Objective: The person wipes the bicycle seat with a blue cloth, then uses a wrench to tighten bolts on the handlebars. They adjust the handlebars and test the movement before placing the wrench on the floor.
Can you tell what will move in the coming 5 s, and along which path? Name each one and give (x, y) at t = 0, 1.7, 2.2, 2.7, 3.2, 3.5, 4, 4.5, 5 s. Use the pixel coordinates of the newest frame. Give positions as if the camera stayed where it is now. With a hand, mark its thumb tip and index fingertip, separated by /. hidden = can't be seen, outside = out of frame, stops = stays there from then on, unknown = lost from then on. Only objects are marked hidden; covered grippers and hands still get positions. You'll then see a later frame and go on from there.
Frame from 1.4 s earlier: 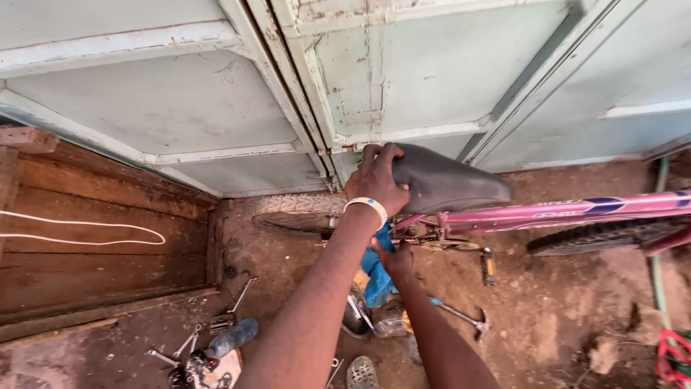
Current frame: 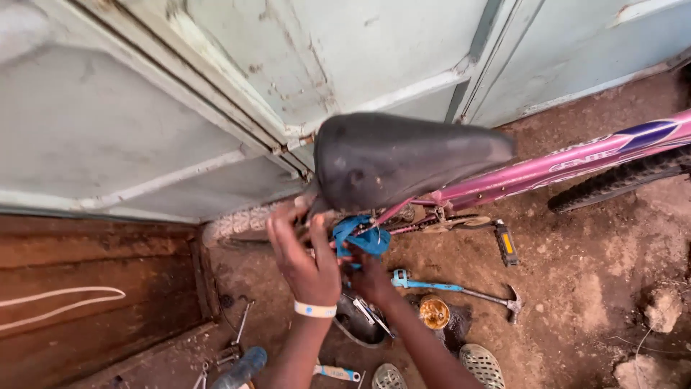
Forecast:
blue cloth: (360, 238) (334, 371) outside hidden hidden hidden hidden hidden hidden
right hand: (339, 269)/(339, 245) (374, 357)/(369, 337) unknown

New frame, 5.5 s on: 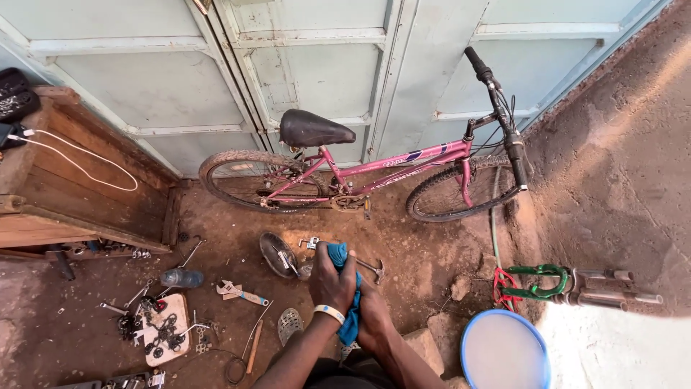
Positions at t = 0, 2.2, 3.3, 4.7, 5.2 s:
blue cloth: (349, 294) (192, 339) (207, 315) (233, 246) (233, 246)
left hand: (349, 254)/(336, 256) (161, 320)/(155, 327) (176, 294)/(166, 304) (276, 272)/(273, 271) unknown

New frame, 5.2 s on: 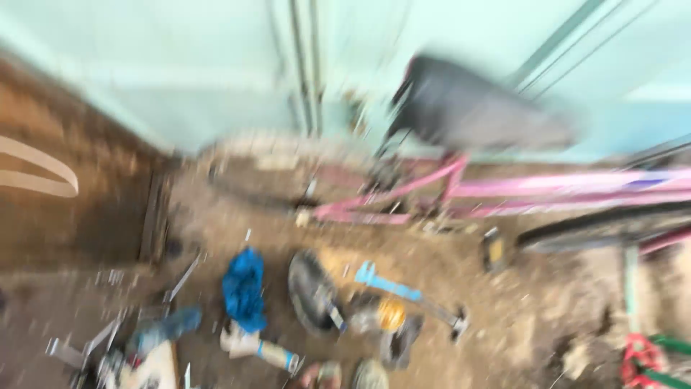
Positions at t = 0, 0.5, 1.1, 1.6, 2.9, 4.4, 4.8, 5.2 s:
pink bicycle: (497, 192) (497, 192) (497, 192) (497, 192) (512, 178) outside outside outside

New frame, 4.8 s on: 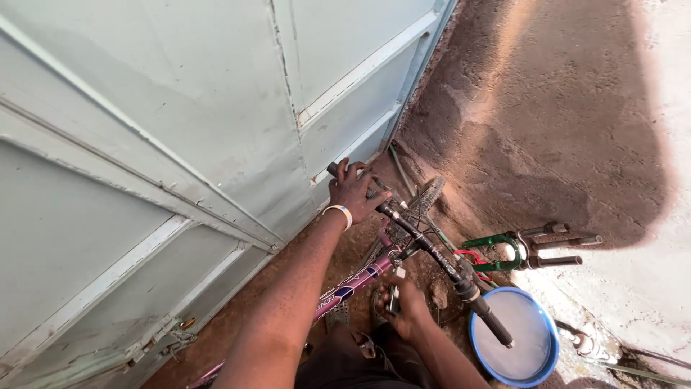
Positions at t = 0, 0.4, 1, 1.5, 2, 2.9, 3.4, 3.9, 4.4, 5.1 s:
folding hex wrench multi-tool: (395, 294) (404, 278) (399, 289) (378, 263) (379, 237) (380, 252) (375, 256) (433, 247) (427, 279) (399, 271)
pink bicycle: (329, 300) (334, 304) (331, 319) (331, 319) (349, 311) (332, 313) (333, 322) (340, 315) (345, 322) (349, 326)
left hand: (390, 195)/(375, 182) (393, 198)/(379, 181) (406, 293)/(395, 286) (375, 252)/(378, 260) (381, 228)/(380, 235) (374, 263)/(369, 247) (372, 236)/(369, 246) (426, 249)/(432, 236) (418, 284)/(416, 271) (412, 279)/(395, 263)
right hand: (387, 278)/(391, 278) (395, 278)/(391, 286) (404, 275)/(391, 281) (398, 267)/(394, 288) (427, 254)/(418, 217) (415, 246)/(406, 207) (421, 250)/(409, 209) (425, 237)/(407, 207) (428, 248)/(414, 212) (429, 252)/(416, 214)

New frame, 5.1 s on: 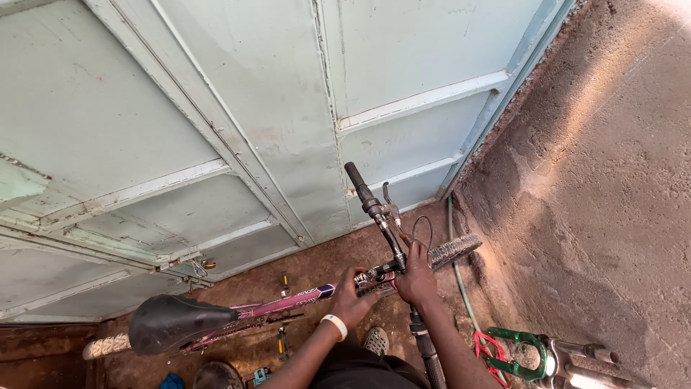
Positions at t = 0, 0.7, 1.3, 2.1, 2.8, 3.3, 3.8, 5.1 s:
folding hex wrench multi-tool: (364, 280) (362, 278) (349, 253) (366, 268) (382, 275) (363, 257) (346, 254) (380, 282)
pink bicycle: (294, 300) (296, 299) (298, 286) (287, 273) (291, 274) (286, 270) (278, 264) (280, 270)
left hand: (372, 292)/(365, 273) (377, 279)/(365, 277) (340, 263)/(340, 254) (363, 259)/(364, 261) (383, 276)/(386, 274) (371, 257)/(376, 240) (337, 263)/(341, 264) (372, 289)/(374, 280)
right hand: (400, 277)/(402, 236) (397, 273)/(402, 235) (391, 271)/(400, 234) (398, 271)/(398, 234) (401, 238)/(418, 234) (390, 258)/(409, 223) (372, 244)/(396, 219) (395, 253)/(403, 212)

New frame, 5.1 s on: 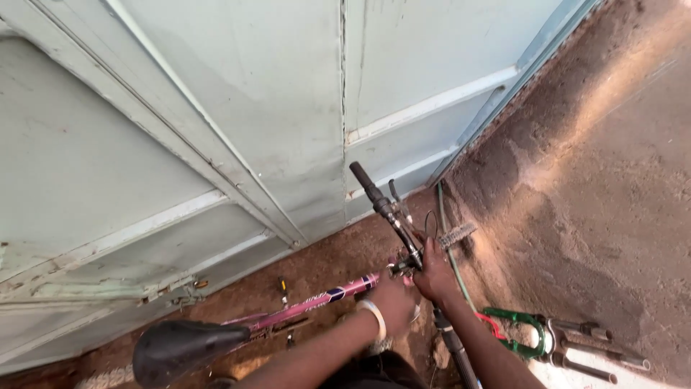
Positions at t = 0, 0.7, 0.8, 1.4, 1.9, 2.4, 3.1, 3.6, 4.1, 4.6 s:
folding hex wrench multi-tool: (413, 311) (378, 270) (377, 280) (381, 282) (387, 278) (393, 275) (381, 277) (380, 280) (421, 297) (374, 281)
left hand: (408, 321)/(406, 308) (376, 275)/(377, 264) (364, 279)/(371, 272) (382, 270)/(391, 282) (402, 251)/(402, 241) (383, 329)/(396, 307) (377, 261)/(387, 284) (383, 271)/(383, 275) (401, 297)/(419, 288) (395, 324)/(398, 299)
right hand: (422, 275)/(426, 230) (420, 269)/(417, 225) (419, 270)/(426, 226) (425, 282)/(435, 240) (425, 282)/(426, 247) (415, 275)/(434, 239) (422, 278)/(430, 239) (423, 285)/(419, 241) (424, 274)/(433, 235) (421, 274)/(426, 233)

